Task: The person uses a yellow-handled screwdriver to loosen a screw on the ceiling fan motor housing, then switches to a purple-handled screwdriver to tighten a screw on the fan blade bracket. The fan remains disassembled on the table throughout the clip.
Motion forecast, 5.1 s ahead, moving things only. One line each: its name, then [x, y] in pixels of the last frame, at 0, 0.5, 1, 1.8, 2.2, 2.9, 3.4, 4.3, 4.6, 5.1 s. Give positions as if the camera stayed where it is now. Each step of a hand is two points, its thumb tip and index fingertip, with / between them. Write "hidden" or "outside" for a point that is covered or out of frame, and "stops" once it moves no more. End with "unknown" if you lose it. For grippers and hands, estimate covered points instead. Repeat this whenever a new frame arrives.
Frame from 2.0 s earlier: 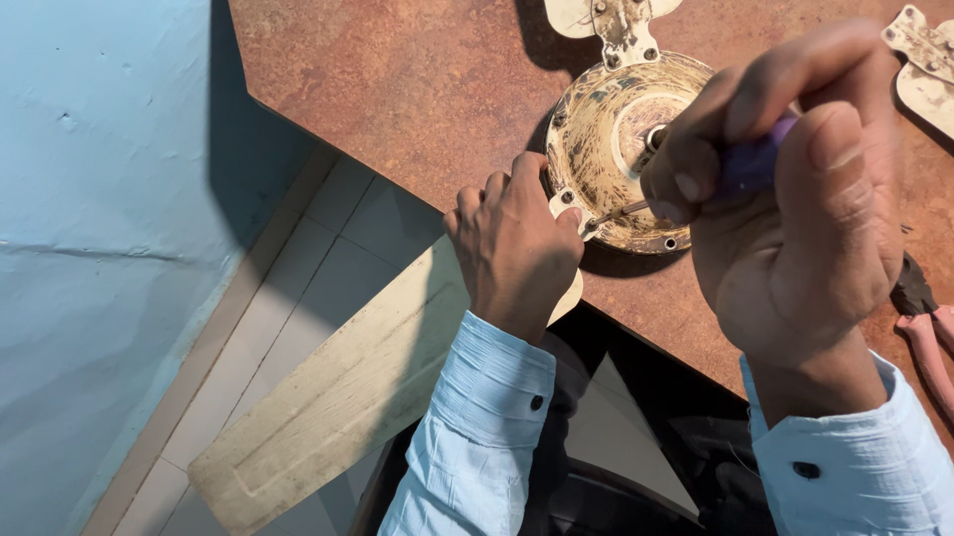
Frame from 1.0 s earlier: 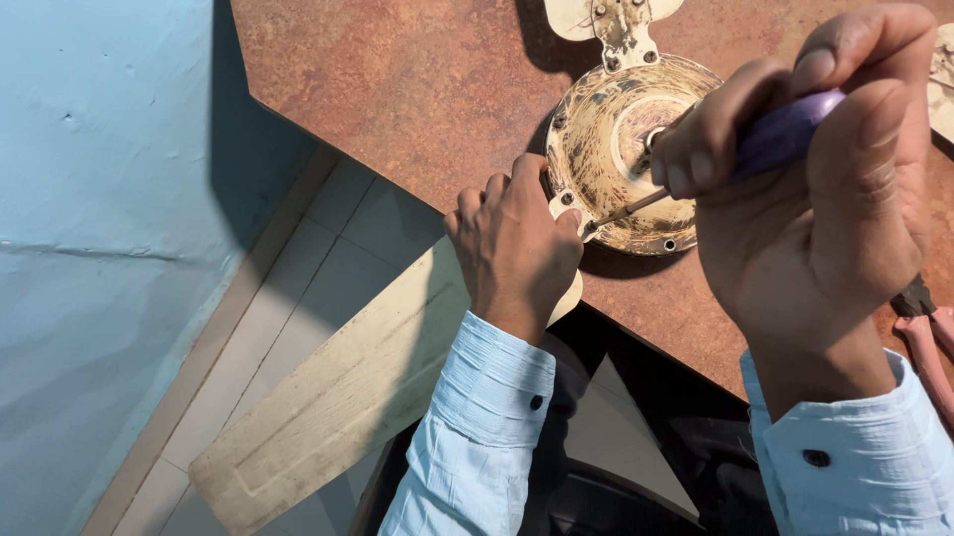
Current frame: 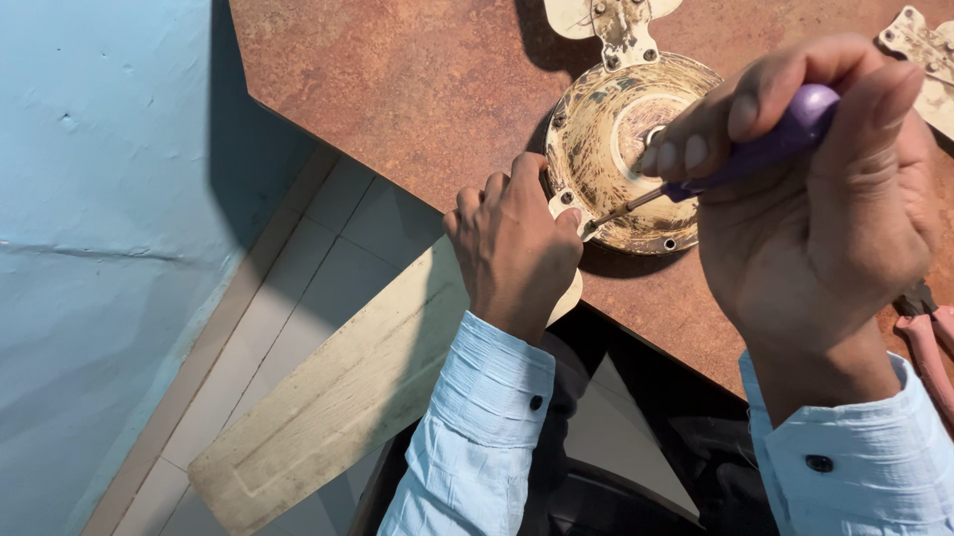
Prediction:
purple-handled screwdriver: [748, 156] [753, 155] [758, 151] [755, 164] [758, 166] [752, 166] [746, 161] [723, 147] [722, 176] [767, 148]
right hand: [937, 125]/[765, 177] [945, 126]/[766, 175] outside/[762, 177] [930, 133]/[751, 180] [924, 125]/[759, 181] [913, 127]/[752, 183] [868, 124]/[742, 168] [840, 118]/[748, 129] [853, 124]/[762, 134] [880, 107]/[803, 120]

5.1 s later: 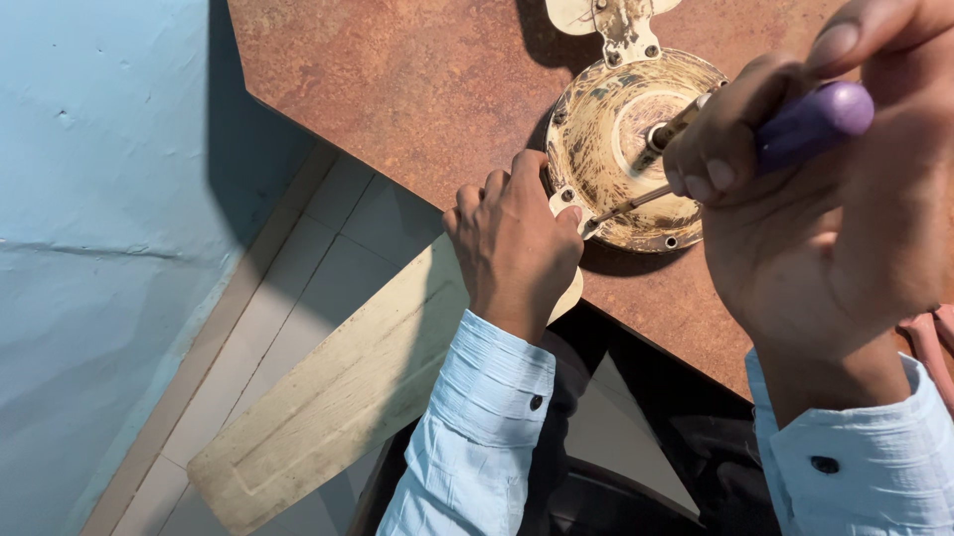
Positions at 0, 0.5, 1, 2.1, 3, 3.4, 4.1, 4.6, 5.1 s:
purple-handled screwdriver: [769, 146] [771, 146] [769, 151] [758, 149] [760, 155] [743, 147] [742, 143] [740, 154] [737, 164]
right hand: [884, 104]/[805, 118] [884, 109]/[796, 131] [898, 108]/[787, 146] [869, 129]/[785, 127] [845, 144]/[782, 132] [869, 130]/[760, 141] [873, 131]/[761, 140] [887, 132]/[759, 133] [882, 153]/[756, 142]

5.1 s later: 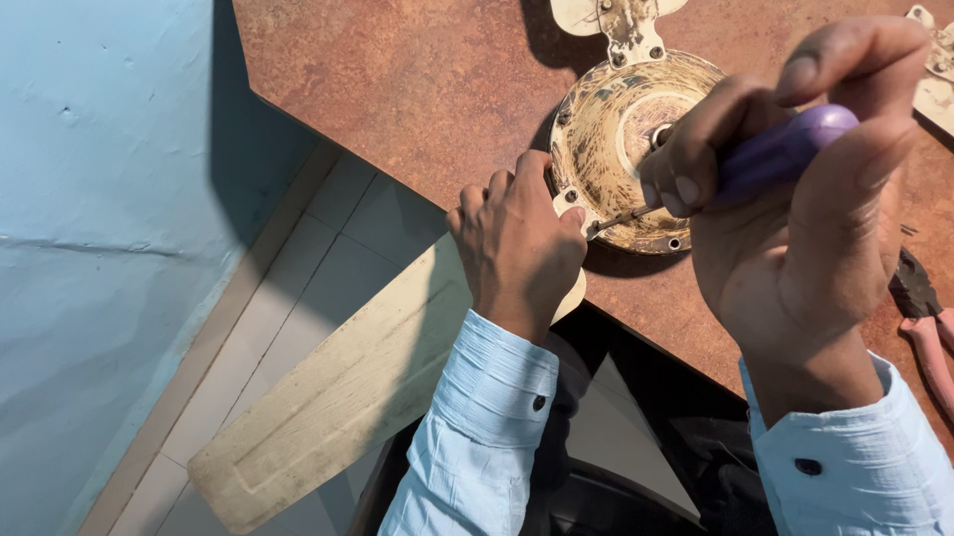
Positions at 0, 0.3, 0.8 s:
purple-handled screwdriver: [745, 167] [749, 157] [793, 147]
right hand: [895, 157]/[764, 145] [840, 149]/[749, 147] [703, 129]/[706, 139]

